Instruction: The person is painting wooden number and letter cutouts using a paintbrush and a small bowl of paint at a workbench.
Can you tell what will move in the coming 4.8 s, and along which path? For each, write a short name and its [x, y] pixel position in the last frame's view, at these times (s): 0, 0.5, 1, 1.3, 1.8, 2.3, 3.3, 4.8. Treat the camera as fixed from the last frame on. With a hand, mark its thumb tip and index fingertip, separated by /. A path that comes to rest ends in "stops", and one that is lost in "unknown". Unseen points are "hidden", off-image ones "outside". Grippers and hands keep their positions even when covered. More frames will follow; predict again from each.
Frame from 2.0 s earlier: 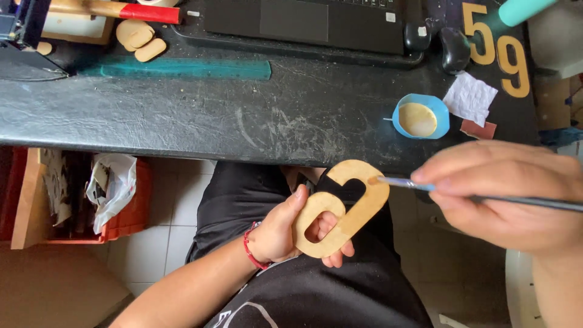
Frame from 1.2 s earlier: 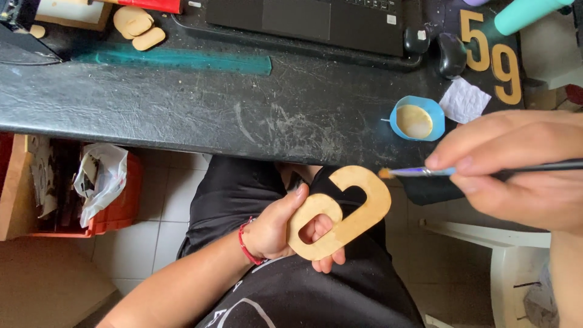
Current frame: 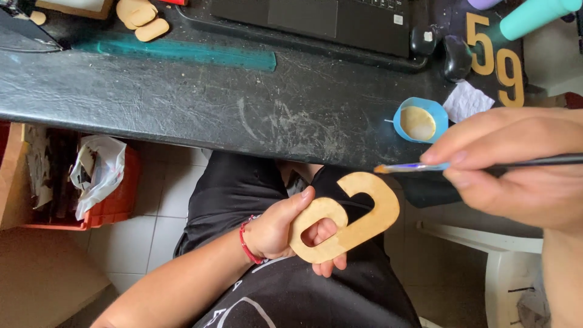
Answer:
wooden number 6 cutout: [346, 220] [342, 207] [339, 201] [339, 195] [340, 187] [338, 189] [337, 201] [342, 203]
black-handled paintbrush: [512, 163] [507, 213] [455, 297] [415, 294] [395, 288] [412, 284] [480, 262] [434, 244]
left hand: [309, 190]/[343, 252] [300, 182]/[343, 244] [291, 179]/[346, 236] [294, 177]/[352, 217] [297, 175]/[336, 209] [296, 175]/[340, 209] [296, 178]/[344, 228] [305, 192]/[353, 221]
right hand: [446, 176]/[450, 169] [466, 213]/[477, 203] [410, 285]/[427, 275] [387, 273]/[402, 266] [369, 263]/[381, 254] [374, 264]/[386, 254] [432, 247]/[449, 240] [386, 208]/[400, 207]

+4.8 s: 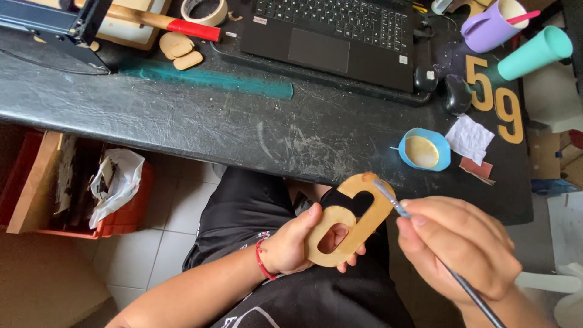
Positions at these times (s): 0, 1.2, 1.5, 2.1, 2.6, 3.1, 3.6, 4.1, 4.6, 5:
black-handled paintbrush: [437, 255] [437, 256] [422, 268] [432, 268] [470, 249] [415, 268] [419, 264] [428, 253] [467, 234] [490, 235]
left hand: [319, 207]/[362, 238] [318, 206]/[362, 232] [319, 206]/[363, 234] [312, 195]/[358, 244] [318, 204]/[363, 248] [316, 202]/[360, 245] stops
right hand: [394, 222]/[406, 221] [398, 235]/[412, 231] [388, 238]/[401, 232] [399, 244]/[414, 240] [410, 214]/[425, 214] [375, 238]/[388, 231] [380, 236]/[391, 230] [387, 223]/[399, 222] [406, 203]/[423, 205] [437, 214]/[456, 212]

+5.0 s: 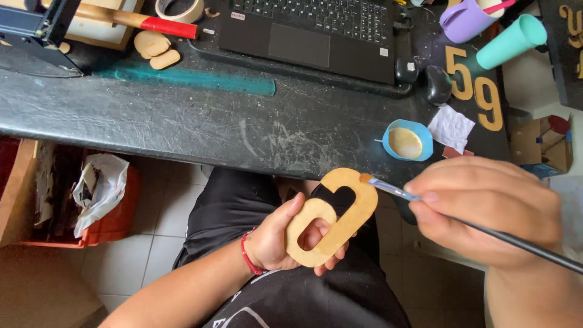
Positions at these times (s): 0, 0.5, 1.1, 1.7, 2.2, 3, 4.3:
wooden number 6 cutout: [334, 218] [334, 215] [335, 213] [337, 219] [337, 207] [331, 193] [330, 195]
black-handled paintbrush: [465, 222] [467, 258] [463, 267] [442, 278] [410, 298] [398, 276] [409, 263]
left hand: [300, 195]/[344, 241] [297, 194]/[344, 239] [298, 194]/[345, 235] [301, 200]/[349, 235] [302, 195]/[349, 217] [298, 190]/[344, 194] [297, 190]/[340, 194]
right hand: [414, 204]/[432, 202] [410, 236]/[428, 232] [415, 257]/[430, 248] [397, 258]/[416, 252] [373, 277]/[386, 270] [370, 255]/[382, 254] [378, 244]/[387, 235]

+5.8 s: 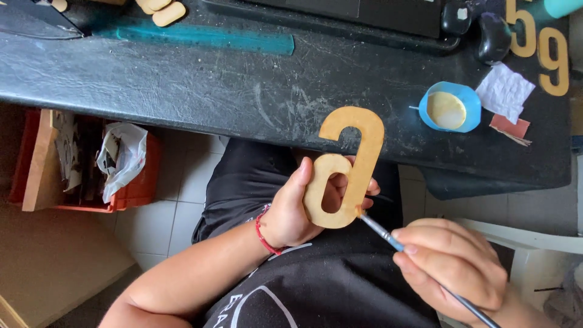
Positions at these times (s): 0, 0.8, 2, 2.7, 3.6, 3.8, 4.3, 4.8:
wooden number 6 cutout: [347, 167] [352, 167] [363, 190] [364, 183] [341, 196] [333, 178] [325, 161] [313, 169]
black-handled paintbrush: [433, 278] [424, 293] [461, 175] [451, 166] outside [567, 103] [555, 102] [539, 107]
left hand: [307, 162]/[358, 168] [313, 162]/[368, 168] [322, 177]/[361, 190] [333, 168]/[344, 167] [319, 206]/[335, 219] [312, 195]/[333, 198] [308, 181]/[330, 174] [292, 182]/[316, 180]
right hand: [398, 256]/[412, 249] [392, 271]/[406, 262] [408, 146]/[400, 142] [399, 138]/[398, 132] [559, 99]/[528, 103] [519, 106]/[505, 105] [508, 104]/[500, 104] [498, 109]/[495, 129]

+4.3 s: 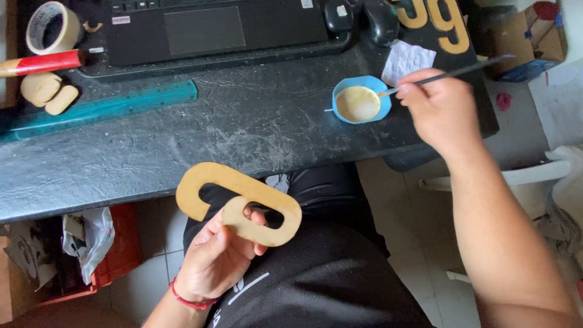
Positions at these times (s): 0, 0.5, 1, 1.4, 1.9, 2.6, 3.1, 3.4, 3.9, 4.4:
wooden number 6 cutout: [240, 203] [235, 212] [242, 214] [246, 210] [243, 211] [237, 213] [238, 212] [246, 206] [258, 208] [252, 211]
black-handled paintbrush: [441, 77] [430, 85] [459, 98] [388, 249] [373, 254] [370, 274] [379, 263] [405, 263] [368, 264] [378, 266]
left hand: [224, 231]/[252, 212] [215, 234]/[243, 220] [224, 237]/[243, 213] [221, 232]/[247, 220] [219, 235]/[245, 219] [214, 238]/[242, 223] [212, 235]/[242, 223] [220, 224]/[248, 211] [233, 226]/[258, 202] [227, 227]/[253, 204]
right hand: [404, 89]/[399, 90] [398, 95]/[404, 113] [436, 91]/[434, 95] [352, 240]/[352, 232] [335, 244]/[337, 235] [326, 257]/[333, 255] [341, 251]/[345, 244] [383, 263]/[378, 248] [324, 260]/[323, 254] [339, 268]/[342, 258]

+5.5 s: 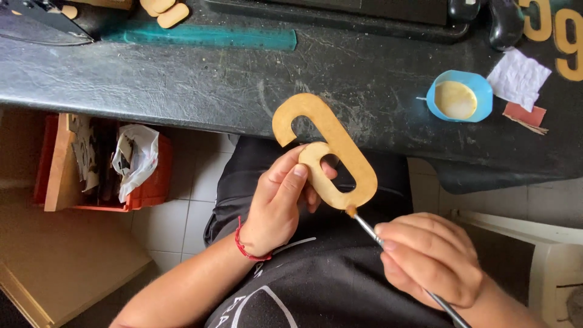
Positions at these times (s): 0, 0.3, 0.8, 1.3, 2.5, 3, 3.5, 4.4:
wooden number 6 cutout: [326, 150] [327, 150] [342, 193] [317, 145] [327, 146] [337, 163] [337, 166] [347, 182]
black-handled paintbrush: [414, 277] [427, 270] [439, 253] [463, 265] [479, 225] [457, 131] [470, 178] [473, 138]
left hand: [304, 165]/[324, 153] [304, 170]/[319, 149] [322, 203]/[339, 185] [301, 166]/[314, 148] [311, 159]/[325, 163] [318, 168]/[331, 172] [319, 170]/[333, 171] [323, 184]/[341, 186]
right hand: [388, 257]/[393, 242] [402, 254]/[408, 241] [405, 231]/[409, 220] [437, 247]/[445, 237] [428, 197]/[431, 186] [377, 153]/[374, 148] [404, 204]/[398, 198] [415, 151]/[410, 146]

